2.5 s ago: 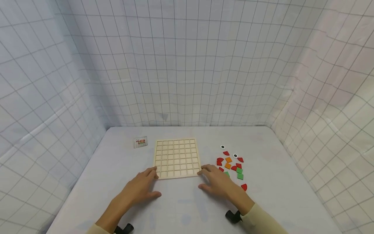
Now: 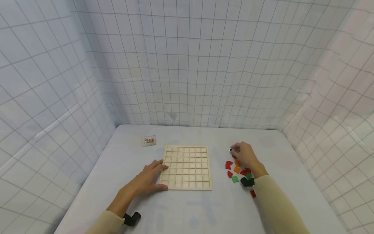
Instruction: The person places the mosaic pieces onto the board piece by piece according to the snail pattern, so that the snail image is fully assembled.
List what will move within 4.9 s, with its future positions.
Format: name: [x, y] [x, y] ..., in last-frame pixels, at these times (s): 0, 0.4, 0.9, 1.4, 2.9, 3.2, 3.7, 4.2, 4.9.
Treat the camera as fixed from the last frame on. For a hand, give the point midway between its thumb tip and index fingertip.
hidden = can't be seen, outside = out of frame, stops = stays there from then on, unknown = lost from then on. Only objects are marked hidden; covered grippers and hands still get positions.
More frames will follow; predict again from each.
black and white eye tile: [231, 150] [226, 148] [205, 149] [184, 154] [174, 155] stops
right hand: [224, 151] [220, 149] [199, 150] [177, 155] [169, 154] [173, 154] [189, 156] [209, 155] [232, 156]

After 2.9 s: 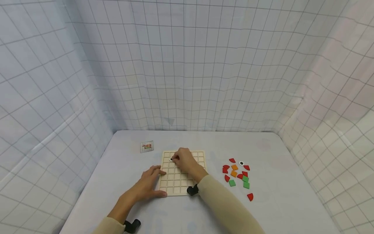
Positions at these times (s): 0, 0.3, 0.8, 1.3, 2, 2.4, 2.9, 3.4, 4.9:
black and white eye tile: [241, 163] [241, 163] [241, 163] [241, 163] [241, 163] [241, 163] [242, 164] [241, 163] [203, 159]
right hand: [166, 159] [171, 159] [186, 161] [206, 159] [228, 160] [233, 163] [234, 164] [233, 164] [196, 160]

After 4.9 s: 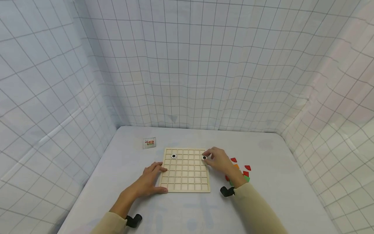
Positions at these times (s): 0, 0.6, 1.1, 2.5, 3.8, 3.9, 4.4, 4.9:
black and white eye tile: [205, 157] [186, 157] [181, 157] stops
right hand: [198, 158] [179, 158] [175, 157] [177, 156] [220, 165] stops

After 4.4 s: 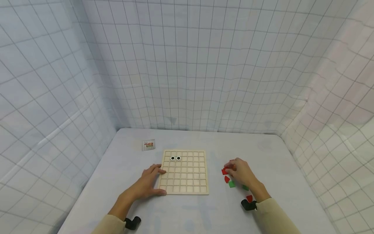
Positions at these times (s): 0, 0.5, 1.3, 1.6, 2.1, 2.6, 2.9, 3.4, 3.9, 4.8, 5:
red quarter-circle tile: [226, 168] [226, 169] [224, 168] [221, 167] [209, 166] [195, 165] [187, 164] [176, 163] [172, 164] stops
right hand: [219, 169] [220, 170] [217, 168] [214, 167] [203, 165] [189, 164] [181, 163] [171, 162] [167, 161] stops

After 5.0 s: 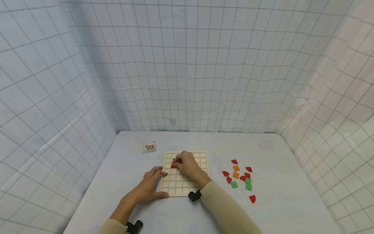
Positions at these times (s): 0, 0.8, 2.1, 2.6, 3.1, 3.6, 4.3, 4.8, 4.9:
right hand: [167, 164] [168, 166] [185, 164] [197, 166] [210, 170] [218, 174] stops

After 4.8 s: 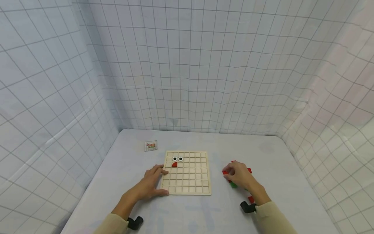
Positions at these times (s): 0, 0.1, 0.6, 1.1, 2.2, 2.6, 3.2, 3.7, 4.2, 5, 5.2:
red quarter-circle tile: [226, 172] [226, 172] [225, 172] [225, 172] [216, 166] [209, 164] [197, 163] [187, 163] [181, 163] stops
right hand: [218, 174] [218, 174] [218, 174] [218, 173] [209, 167] [202, 165] [190, 163] [180, 162] [174, 162] stops

